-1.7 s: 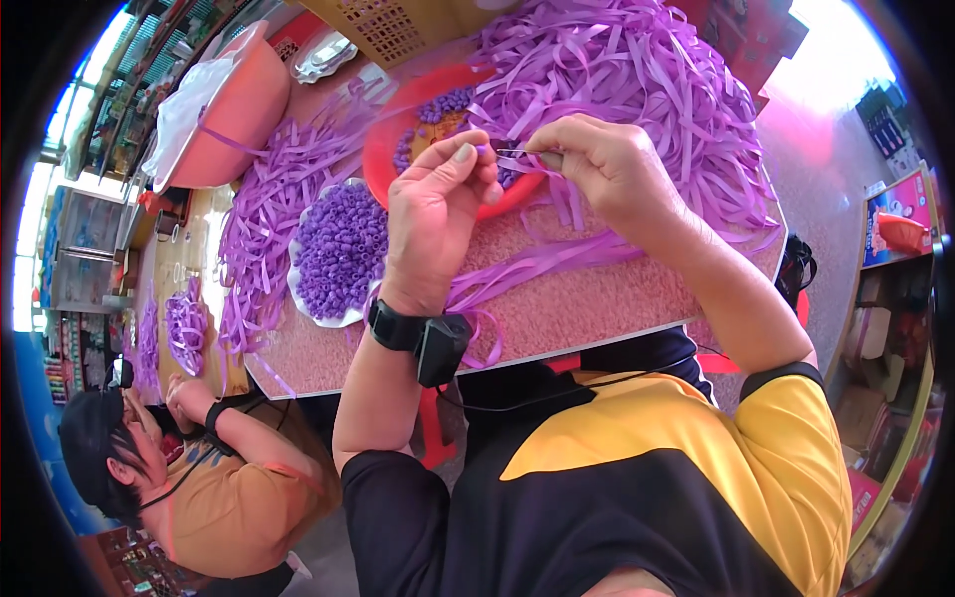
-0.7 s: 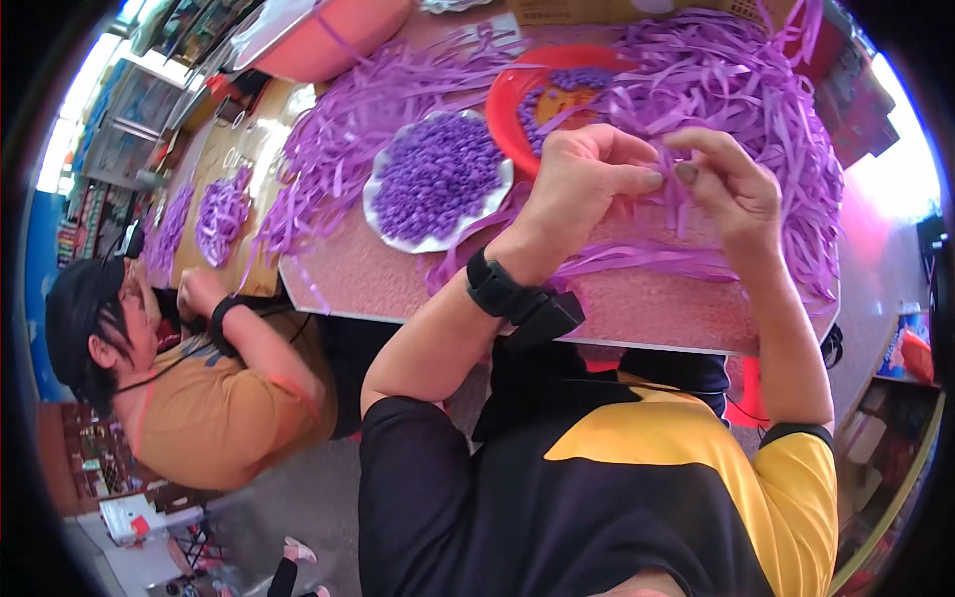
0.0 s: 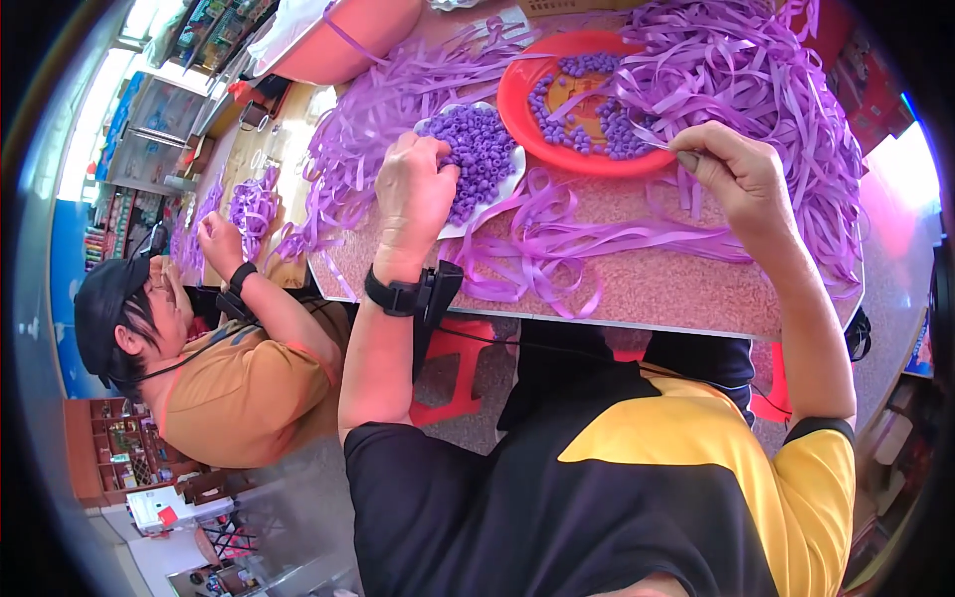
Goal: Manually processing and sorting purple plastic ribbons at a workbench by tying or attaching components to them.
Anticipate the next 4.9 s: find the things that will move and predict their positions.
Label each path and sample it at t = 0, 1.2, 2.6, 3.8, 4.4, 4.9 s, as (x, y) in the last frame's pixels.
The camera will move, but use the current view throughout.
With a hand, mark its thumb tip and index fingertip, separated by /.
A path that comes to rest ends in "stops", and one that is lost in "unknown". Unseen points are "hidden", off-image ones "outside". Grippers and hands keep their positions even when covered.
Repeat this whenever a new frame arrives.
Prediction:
thin metal threading needle: (655, 143) (625, 182) (773, 126) (695, 166) (688, 172) (700, 163)
purple ribbon strip: (545, 246) (545, 246) (653, 197) (636, 223) (634, 229) (623, 231)
small purple bead: hidden (610, 183) hidden hidden hidden (710, 164)
left hand: (451, 169)/(444, 154) (615, 194)/(606, 172) (714, 182)/(722, 181) (678, 176)/(676, 172) (671, 178)/(670, 173) (657, 171)/(656, 173)
right hand: (691, 157)/(680, 146) (669, 193)/(645, 171) (775, 160)/(768, 134) (730, 169)/(716, 154) (719, 176)/(707, 163) (734, 165)/(727, 147)

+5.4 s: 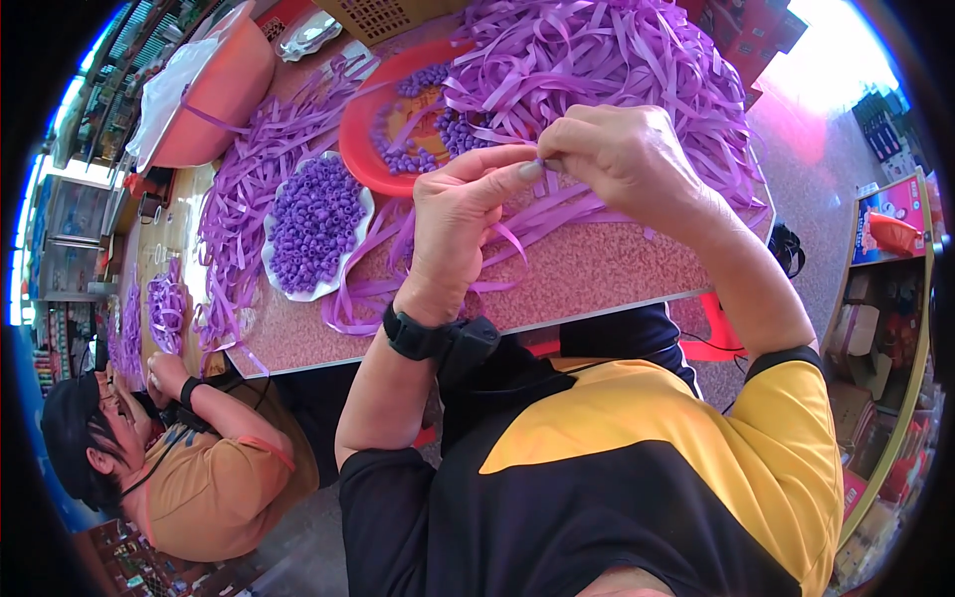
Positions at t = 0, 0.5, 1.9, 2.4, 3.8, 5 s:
thin metal threading needle: (540, 160) (548, 170) (550, 189) (550, 194) (555, 185) (485, 142)
purple ribbon strip: (509, 236) (506, 233) (514, 194) (515, 238) (521, 195) (499, 177)
small purple bead: (539, 161) (542, 172) (540, 190) (542, 196) (504, 206) hidden
left hand: (527, 170)/(528, 164) (536, 179)/(536, 171) (566, 200)/(541, 153) (551, 204)/(538, 193) (506, 214)/(499, 209) (435, 179)/(421, 121)
right hand: (567, 156)/(557, 148) (566, 167)/(561, 158) (578, 175)/(558, 165) (576, 178)/(566, 171) (591, 183)/(582, 174) (518, 142)/(505, 145)

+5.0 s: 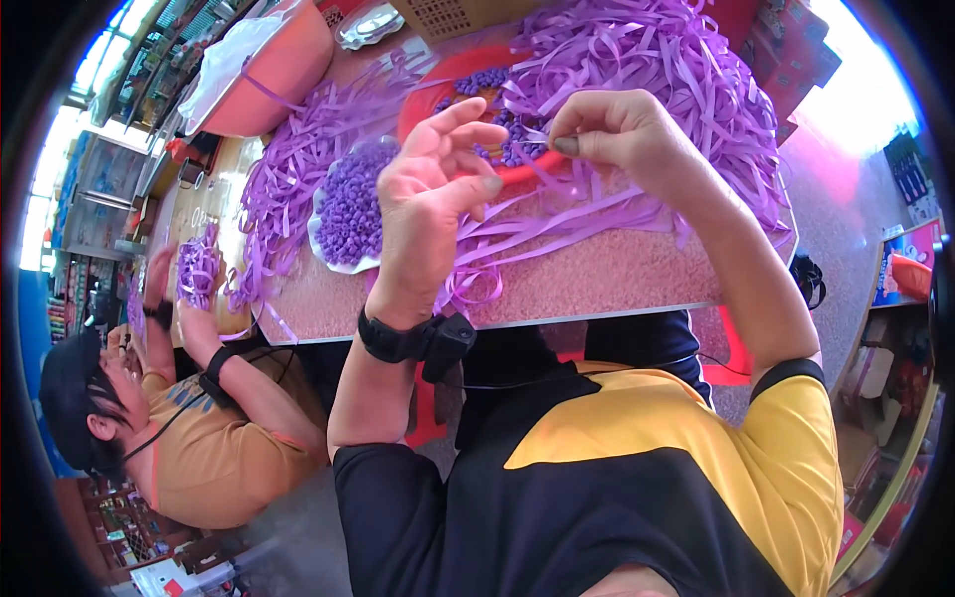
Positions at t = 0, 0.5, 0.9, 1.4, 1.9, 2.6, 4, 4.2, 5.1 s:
thin metal threading needle: (537, 143) (548, 143) (549, 146) (542, 153) (571, 106) (595, 158) (489, 218) (483, 230) (487, 243)
purple ribbon strip: (545, 179) (528, 197) (543, 217) (530, 214) (459, 256) (459, 256) hidden hidden hidden
small purple bead: hidden hidden hidden hidden hidden hidden (467, 226) (463, 233) (465, 249)
left hand: (491, 170)/(482, 117) (504, 151)/(512, 143) (503, 158)/(521, 158) (501, 173)/(511, 177) (436, 190)/(436, 184) (455, 130)/(457, 126) (466, 232)/(470, 215) (465, 240)/(462, 223) (475, 257)/(463, 241)
right hand: (567, 147)/(555, 148) (590, 144)/(576, 139) (587, 142)/(574, 131) (582, 147)/(567, 137) (609, 109)/(593, 99) (640, 169)/(627, 161) (521, 215)/(497, 207) (518, 221)/(493, 213) (518, 239)/(499, 232)

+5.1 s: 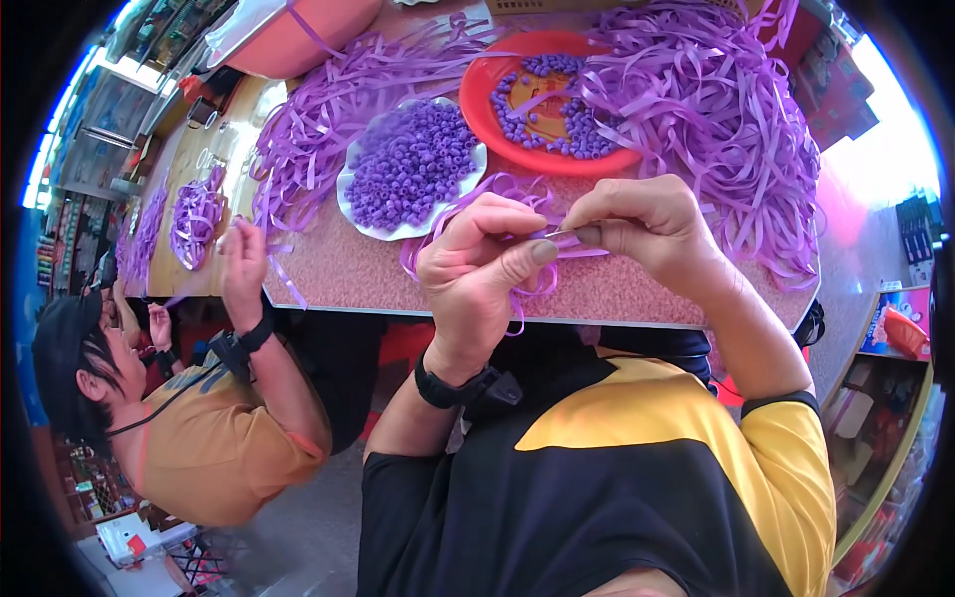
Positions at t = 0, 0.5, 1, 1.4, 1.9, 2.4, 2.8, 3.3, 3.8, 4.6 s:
thin metal threading needle: (558, 233) (566, 235) (566, 238) (584, 204) (582, 218) (575, 205) (580, 202) (578, 208) (571, 206) (604, 222)
small purple bead: hidden hidden hidden hidden hidden hidden hidden hidden (533, 200) (580, 222)
left hand: (550, 246)/(540, 227) (560, 246)/(551, 225) (578, 249)/(571, 226) (436, 207)/(435, 192) (408, 195)/(407, 180) (426, 170)/(430, 158) (397, 150)/(396, 139) (414, 163)/(412, 149) (526, 205)/(528, 196) (577, 227)/(578, 215)
right hand: (590, 235)/(575, 225) (593, 242)/(581, 228) (596, 237)/(585, 229) (620, 214)/(612, 204) (615, 224)/(609, 213) (615, 209)/(606, 199) (616, 207)/(608, 199) (616, 211)/(610, 200) (616, 210)/(601, 198) (640, 226)/(628, 215)

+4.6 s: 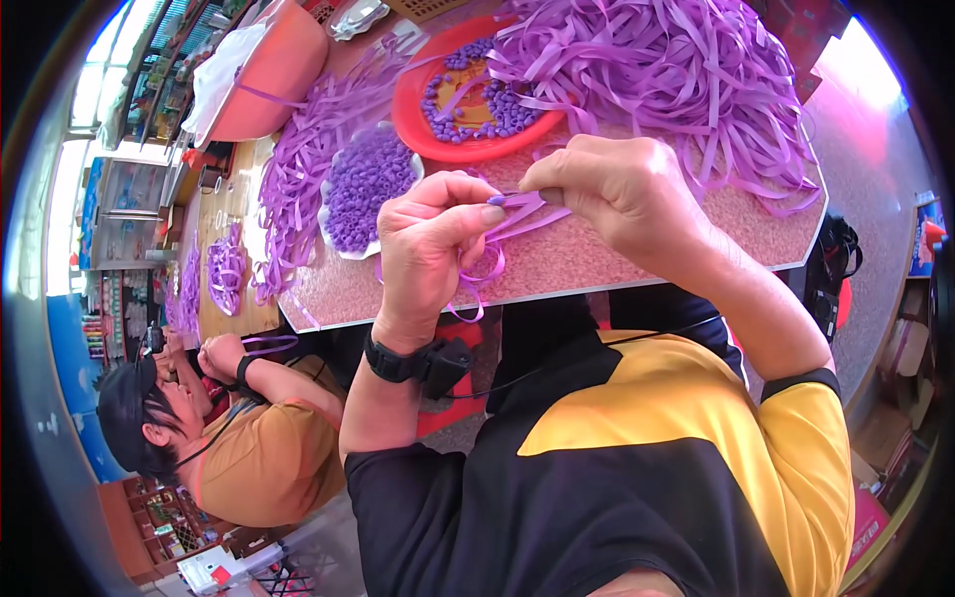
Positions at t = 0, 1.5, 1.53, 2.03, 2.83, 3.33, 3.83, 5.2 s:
thin metal threading needle: (519, 193) (656, 83) (656, 85) (644, 94) (576, 124) (567, 117) (566, 121) (580, 124)
purple ribbon strip: (480, 269) (435, 186) (431, 189) (331, 212) (545, 210) (553, 205) (556, 207) (528, 235)
small purple bead: (497, 200) hidden hidden hidden hidden hidden hidden (606, 121)
left hand: (493, 206)/(494, 194) (363, 140)/(378, 132) (355, 147)/(370, 140) (195, 203)/(211, 194) (512, 133)/(521, 137) (531, 126)/(543, 133) (534, 136)/(545, 138) (528, 141)/(529, 144)
right hand: (562, 185)/(542, 178) (686, 102)/(670, 89) (685, 102)/(670, 90) (671, 108)/(659, 101) (628, 124)/(600, 112) (611, 114)/(588, 102) (612, 118)/(590, 107) (619, 123)/(612, 110)

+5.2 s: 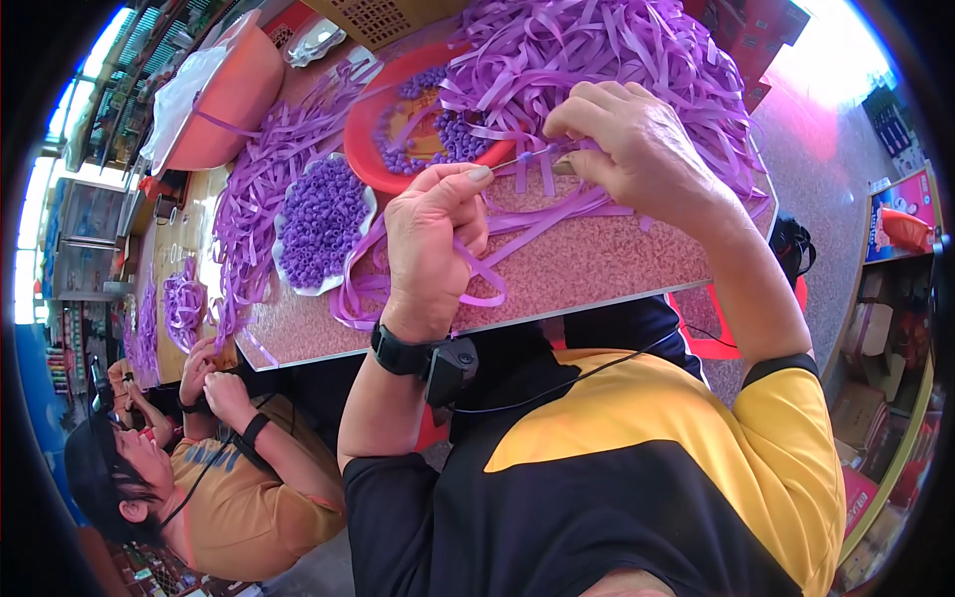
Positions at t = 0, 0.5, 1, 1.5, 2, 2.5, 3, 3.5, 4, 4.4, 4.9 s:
thin metal threading needle: (530, 154) (537, 166) (545, 173) (536, 183) (529, 188) (532, 164) (548, 149) (551, 157) (603, 77) (593, 85) (475, 140)
purple ribbon strip: (480, 266) (487, 253) (507, 245) (501, 250) (501, 250) (507, 181) (518, 165) (532, 168) (496, 138) (481, 170) (417, 250)
small purple bead: (555, 149) (523, 172) (539, 175) (526, 186) (515, 191) (494, 191) (531, 155) (542, 157) (421, 200) hidden hidden
left hand: (479, 172)/(480, 175) (511, 174)/(505, 155) (537, 185)/(530, 175) (534, 196)/(519, 181) (533, 206)/(511, 198) (512, 199)/(492, 196) (357, 176)/(380, 163) (546, 181)/(536, 147) (425, 206)/(414, 208) (410, 254)/(402, 257) (318, 216)/(352, 193)
right hand: (569, 150)/(562, 138) (568, 163)/(555, 152) (567, 167)/(561, 161) (561, 175)/(548, 167) (562, 179)/(540, 172) (567, 167)/(542, 158) (579, 156)/(554, 145) (575, 163)/(559, 157) (635, 94)/(616, 82) (615, 103)/(601, 98) (551, 133)/(508, 119)

